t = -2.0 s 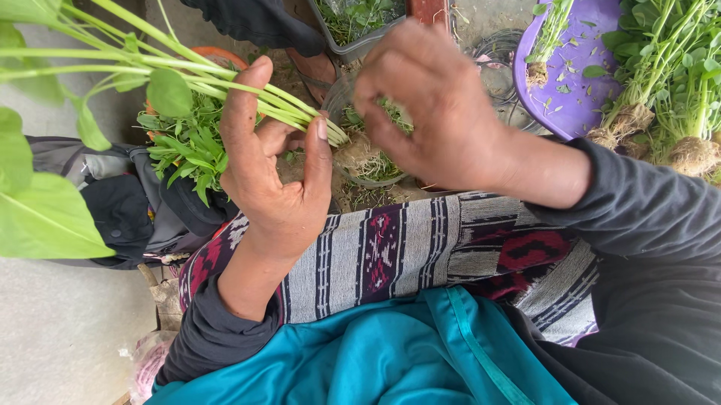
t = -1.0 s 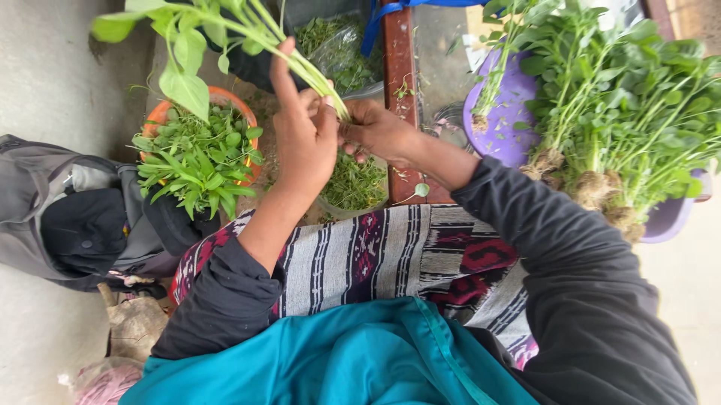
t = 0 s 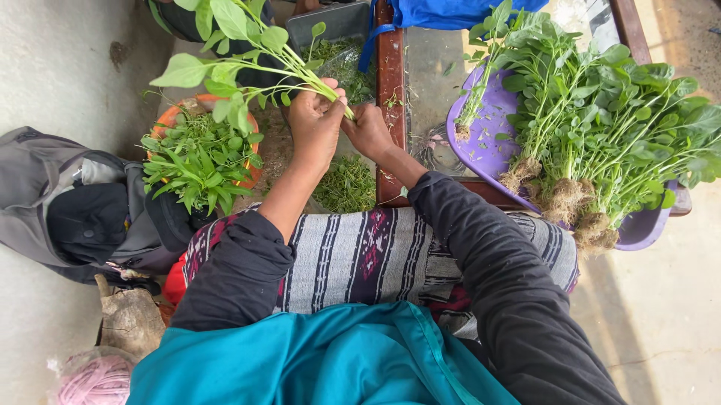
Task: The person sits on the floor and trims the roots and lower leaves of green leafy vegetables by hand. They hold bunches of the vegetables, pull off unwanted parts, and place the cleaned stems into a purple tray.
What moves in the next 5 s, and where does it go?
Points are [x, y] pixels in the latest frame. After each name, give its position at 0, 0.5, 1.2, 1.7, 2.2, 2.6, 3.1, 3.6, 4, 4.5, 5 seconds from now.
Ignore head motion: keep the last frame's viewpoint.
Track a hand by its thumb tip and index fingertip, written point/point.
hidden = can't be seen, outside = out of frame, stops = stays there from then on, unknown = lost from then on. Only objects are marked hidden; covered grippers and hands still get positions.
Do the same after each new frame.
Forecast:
large-leaved bunch of greens with roots: [270, 65] [271, 51] [270, 49] [197, 52] [238, 68] [263, 79] [274, 85] [247, 90] [220, 102] [332, 106] [325, 104]
left hand: [344, 98]/[336, 81] [338, 93]/[337, 81] [332, 89]/[334, 80] [274, 62]/[268, 57] [305, 80]/[299, 81] [320, 103]/[319, 93] [334, 124]/[341, 111] [320, 120]/[326, 109] [327, 129]/[330, 110] [371, 175]/[386, 161] [371, 164]/[388, 142]
right hand: [339, 116]/[351, 125] [340, 119]/[351, 128] [334, 123]/[342, 125] [366, 148]/[354, 138] [378, 142]/[365, 135] [400, 123]/[379, 124] [379, 127]/[371, 128] [369, 171]/[361, 144] [366, 181]/[355, 140] [382, 144]/[390, 100] [425, 109]/[430, 98]

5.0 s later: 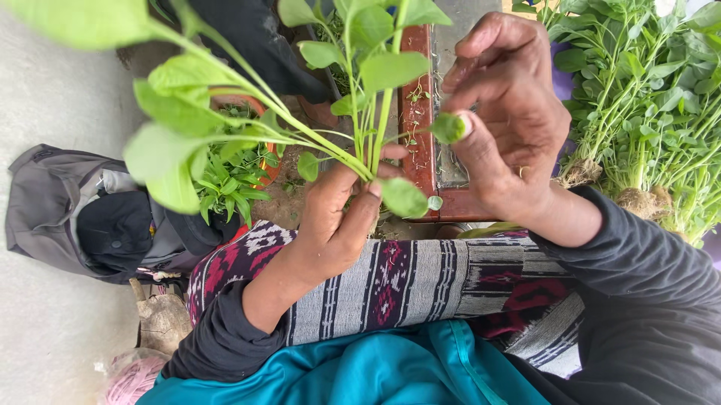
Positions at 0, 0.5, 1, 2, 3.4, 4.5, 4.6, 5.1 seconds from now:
large-leaved bunch of greens with roots: [321, 113] [335, 157] [376, 102] [366, 93] [377, 91] [397, 65] [389, 58] [382, 57]
left hand: [379, 180]/[399, 153] [357, 167]/[358, 138] [359, 163]/[355, 139] [339, 156]/[339, 130] [356, 159]/[344, 140] [368, 156]/[362, 139] [361, 150]/[354, 134] [338, 132]/[332, 119]
right hand: [443, 118]/[449, 104] [410, 122]/[405, 95] [399, 168]/[410, 128] [405, 125]/[426, 77] [425, 115]/[409, 80] [403, 103]/[389, 82] [414, 90]/[408, 75] [354, 132]/[352, 92]

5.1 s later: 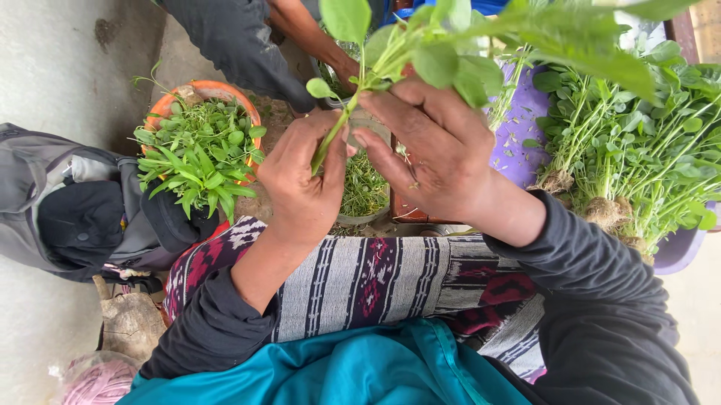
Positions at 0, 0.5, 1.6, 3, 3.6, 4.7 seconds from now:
large-leaved bunch of greens with roots: [394, 62] [423, 59] [192, 128] [298, 287] [351, 250] [470, 276]
left hand: [341, 132]/[337, 118] [350, 135]/[351, 118] [237, 128]/[249, 113] [321, 239]/[320, 210] [348, 282]/[354, 252] [369, 301]/[373, 288]
right hand: [363, 131]/[369, 91] [372, 122]/[368, 107] [387, 143]/[382, 133] outside outside [454, 291]/[472, 303]

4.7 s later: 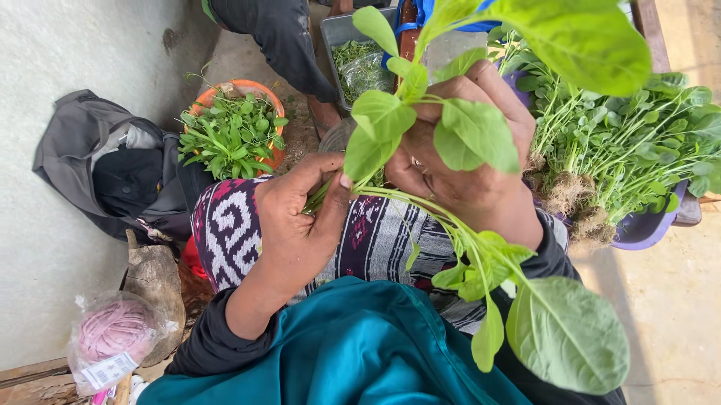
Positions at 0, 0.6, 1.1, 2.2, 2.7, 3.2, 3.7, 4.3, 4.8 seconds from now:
large-leaved bunch of greens with roots: [417, 158] [396, 134] [242, 158] [305, 181] [301, 71] [390, 50] hidden hidden hidden
slender bunch of greens with small sprouts: [507, 58] [507, 58] [507, 58] [507, 58] [507, 58] [507, 58] [507, 58] [507, 58] [527, 50]
left hand: [347, 173]/[351, 165] [328, 158]/[333, 154] [274, 143]/[279, 136] [281, 151]/[283, 142] [284, 80]/[295, 83] [369, 108]/[383, 108] [388, 148]/[393, 142] [384, 144]/[386, 135] [372, 148]/[374, 142]
right hand: [397, 144]/[400, 129] [383, 112]/[385, 99] [457, 20]/[454, 30] [356, 129]/[354, 107] [346, 129]/[335, 138] [404, 126]/[393, 129] [522, 84]/[521, 88] [499, 122]/[511, 129] [489, 116]/[498, 119]

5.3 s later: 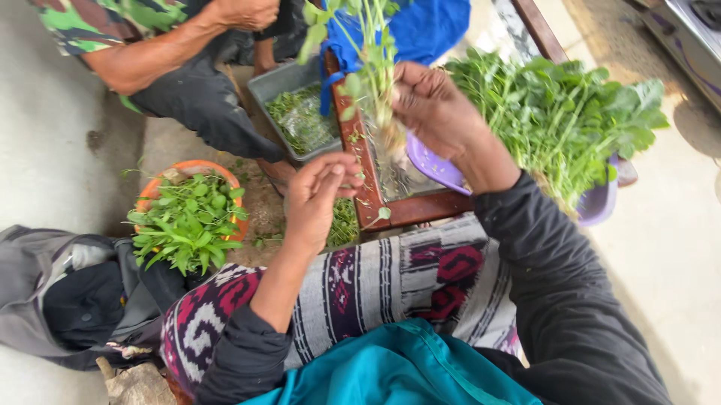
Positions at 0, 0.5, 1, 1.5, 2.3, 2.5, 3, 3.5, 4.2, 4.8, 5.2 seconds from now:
slender bunch of greens with small sprouts: [374, 62] [164, 112] [103, 100] [165, 96] [108, 153] [109, 163] [102, 170] [89, 167] [100, 172] [136, 157] [125, 161]
left hand: [341, 167]/[351, 160] [284, 176]/[290, 159] [259, 177]/[272, 155] [308, 190]/[309, 176] [256, 192]/[240, 165] [241, 189]/[227, 160] [229, 190]/[227, 166] [273, 191]/[253, 170] [273, 192]/[256, 182] [260, 186]/[230, 163] [250, 184]/[220, 165]
right hand: [392, 97]/[384, 83] [291, 148]/[270, 139] [294, 123]/[275, 119] [292, 117]/[286, 116] [295, 183]/[277, 163] [300, 178]/[279, 161] [279, 179]/[266, 157] [283, 165]/[280, 165] [269, 185]/[262, 165] [279, 166]/[271, 171] [305, 106]/[296, 96]

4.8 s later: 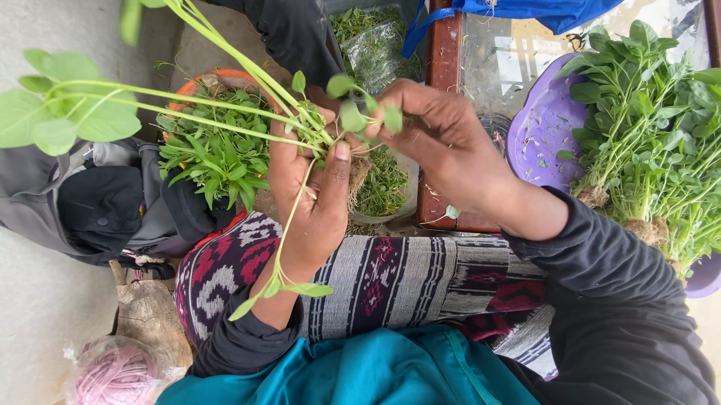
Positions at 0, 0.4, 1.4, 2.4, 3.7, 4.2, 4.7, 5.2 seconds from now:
slender bunch of greens with small sprouts: [231, 113] [208, 113] [228, 118] [260, 106] [334, 99] [332, 92] [309, 115] [337, 84]
left hand: [342, 146]/[310, 104] [333, 142]/[299, 105] [349, 154]/[325, 121] [371, 161]/[358, 119] [322, 127]/[281, 78] [358, 144]/[353, 115] [363, 154]/[354, 148] [349, 125]/[321, 82]
right hand: [377, 127]/[365, 132] [453, 55]/[447, 36] [442, 99]/[433, 95] [394, 149]/[371, 119] [348, 179]/[349, 177] [408, 81]/[397, 89] [277, 51]/[277, 54] unknown

